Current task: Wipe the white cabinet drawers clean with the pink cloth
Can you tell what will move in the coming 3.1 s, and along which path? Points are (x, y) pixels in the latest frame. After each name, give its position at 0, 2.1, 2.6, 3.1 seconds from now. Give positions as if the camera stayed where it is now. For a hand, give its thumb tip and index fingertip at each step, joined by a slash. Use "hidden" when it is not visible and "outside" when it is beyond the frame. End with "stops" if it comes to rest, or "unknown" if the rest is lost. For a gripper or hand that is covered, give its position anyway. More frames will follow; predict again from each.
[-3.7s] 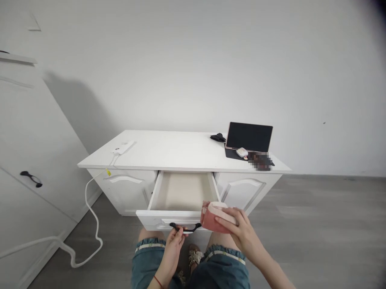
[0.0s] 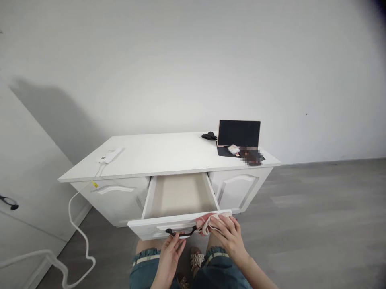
pink patterned cloth: (209, 222) hidden hidden (224, 233)
white drawer with black handle: (180, 225) (180, 183) stops
white drawer with black handle, specked inside: hidden (181, 199) (181, 200) (181, 212)
left hand: (179, 236)/(176, 237) (175, 206)/(173, 204) (178, 201)/(179, 201) (178, 216)/(177, 217)

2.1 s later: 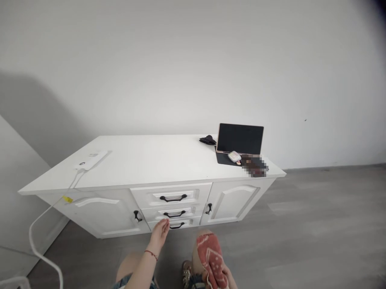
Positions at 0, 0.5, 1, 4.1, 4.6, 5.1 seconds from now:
pink patterned cloth: hidden hidden (223, 258) (184, 219) (183, 227) (186, 227)
white drawer with black handle, specked inside: (174, 212) (175, 211) (174, 227) hidden hidden (175, 254)
left hand: (167, 221)/(164, 219) (171, 212)/(171, 212) (170, 231)/(169, 233) unknown

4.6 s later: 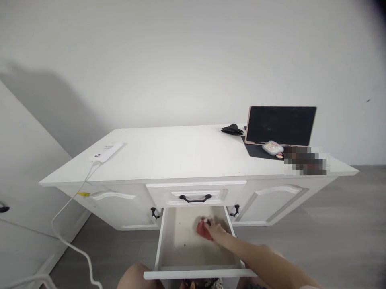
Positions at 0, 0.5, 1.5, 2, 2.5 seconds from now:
pink patterned cloth: (204, 229) (212, 233) (172, 250) (176, 253) hidden
white drawer with black handle, specked inside: hidden (199, 263) (197, 243) stops
right hand: (212, 240)/(204, 225) (224, 241)/(212, 228) (177, 261)/(172, 252) (175, 266)/(174, 260) unknown

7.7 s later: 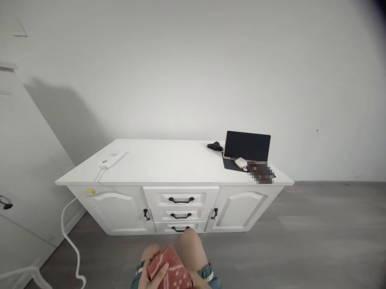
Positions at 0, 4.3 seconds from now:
pink patterned cloth: (169, 270) (193, 212)
white drawer with black handle: (181, 197) (178, 238)
right hand: (180, 250)/(176, 245) (193, 205)/(191, 206)

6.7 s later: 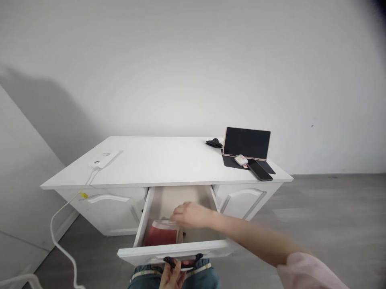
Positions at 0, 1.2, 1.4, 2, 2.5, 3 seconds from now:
pink patterned cloth: (163, 234) (167, 191) (171, 204) (190, 207) (189, 195) (196, 231)
right hand: (183, 219)/(173, 216) (167, 199)/(167, 193) (174, 212)/(169, 209) (195, 209)/(188, 208) (196, 197)/(189, 193) (210, 241)/(194, 233)

